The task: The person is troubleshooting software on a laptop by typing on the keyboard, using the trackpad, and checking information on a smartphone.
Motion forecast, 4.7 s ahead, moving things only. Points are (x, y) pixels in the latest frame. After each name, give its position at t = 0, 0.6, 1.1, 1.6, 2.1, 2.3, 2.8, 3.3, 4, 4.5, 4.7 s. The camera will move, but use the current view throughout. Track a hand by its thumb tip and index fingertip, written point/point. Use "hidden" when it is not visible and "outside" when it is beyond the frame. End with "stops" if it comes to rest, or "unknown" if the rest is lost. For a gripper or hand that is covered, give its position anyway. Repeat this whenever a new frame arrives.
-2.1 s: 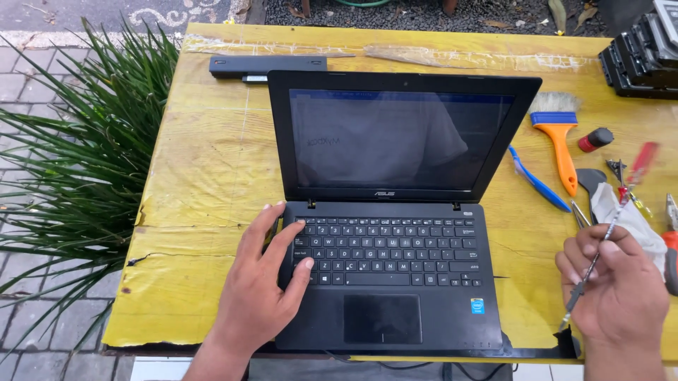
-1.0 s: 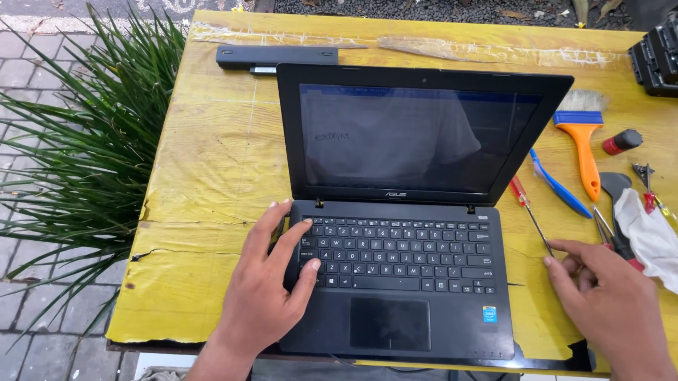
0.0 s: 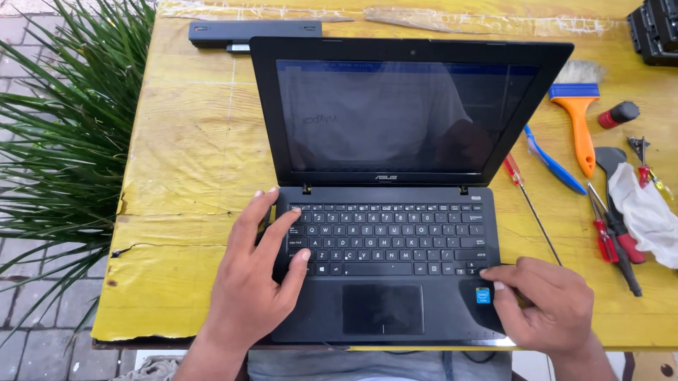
left hand: (303, 250)/(298, 214) (303, 251)/(299, 215) (303, 251)/(298, 214) (302, 251)/(298, 216) (303, 251)/(298, 215) (306, 255)/(302, 217) (318, 265)/(312, 219) stops
right hand: (504, 276)/(488, 277) (498, 271)/(487, 245) (505, 282)/(496, 281) (504, 276)/(493, 279) (503, 272)/(494, 275) (506, 267)/(496, 270) (509, 267)/(499, 270) (506, 262)/(494, 265) (516, 256)/(503, 250) (514, 255)/(507, 238) (510, 253)/(506, 237)

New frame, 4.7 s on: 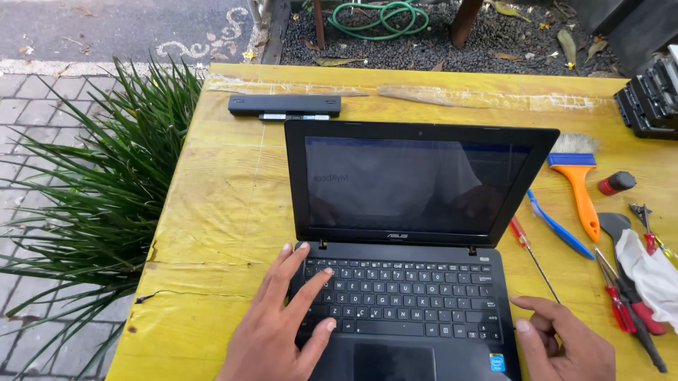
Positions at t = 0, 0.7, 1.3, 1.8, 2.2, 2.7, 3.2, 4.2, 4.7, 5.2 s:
right hand: (523, 318)/(518, 301) (517, 324)/(512, 302) (513, 324)/(509, 301) (511, 325)/(507, 300) stops

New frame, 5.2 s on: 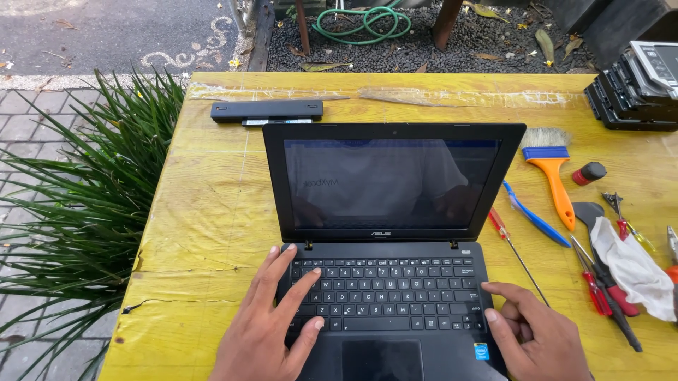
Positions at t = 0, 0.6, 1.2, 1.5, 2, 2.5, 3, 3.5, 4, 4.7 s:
left hand: (319, 317)/(319, 272) (320, 317)/(320, 272) (320, 317)/(318, 272) (320, 317)/(319, 273) (320, 318)/(316, 269) (320, 318)/(313, 269) (320, 319)/(314, 270) (313, 313)/(303, 264) (312, 310)/(298, 257) (315, 307)/(304, 257)

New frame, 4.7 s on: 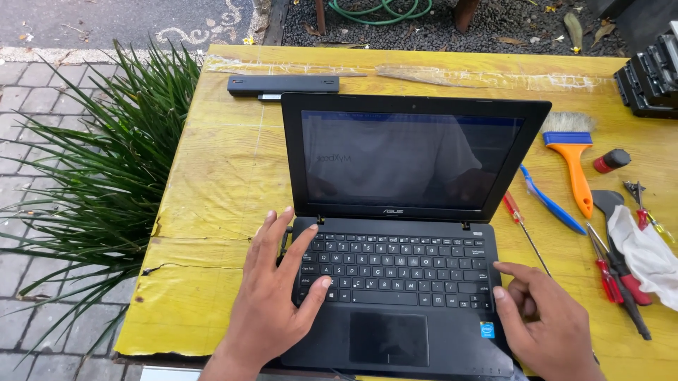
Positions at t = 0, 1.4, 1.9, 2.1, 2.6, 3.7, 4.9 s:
left hand: (326, 277)/(317, 229) (330, 286)/(332, 248) stops
right hand: (502, 291)/(498, 269) (443, 297)/(435, 256) (454, 290)/(449, 254) (493, 268)/(482, 247) (517, 267)/(495, 253) (501, 267)/(483, 257) (484, 271)/(469, 257)

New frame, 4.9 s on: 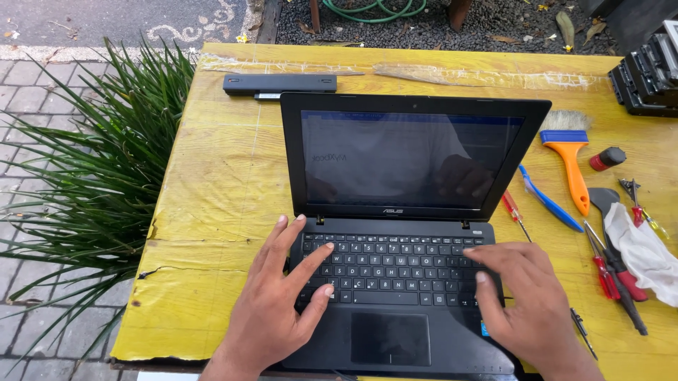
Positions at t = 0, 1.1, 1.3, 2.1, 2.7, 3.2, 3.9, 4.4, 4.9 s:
right hand: (484, 270)/(469, 256) (503, 280)/(497, 265) (517, 272)/(508, 268) (509, 280)/(498, 275) (526, 286)/(510, 280) (525, 272)/(519, 270) (501, 298)/(489, 299) (511, 303)/(495, 310) (512, 302)/(495, 307)

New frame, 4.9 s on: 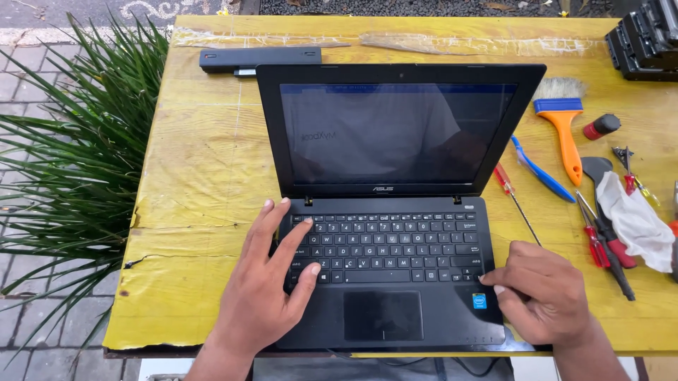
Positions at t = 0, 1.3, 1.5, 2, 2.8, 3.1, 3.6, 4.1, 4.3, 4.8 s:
right hand: (502, 277)/(486, 282) (494, 275)/(480, 278) (492, 274)/(478, 281) (498, 275)/(481, 281) (505, 277)/(487, 282) (505, 276)/(488, 280) (502, 274)/(485, 280) (501, 273)/(484, 280) (499, 271)/(483, 275) (499, 263)/(482, 250)

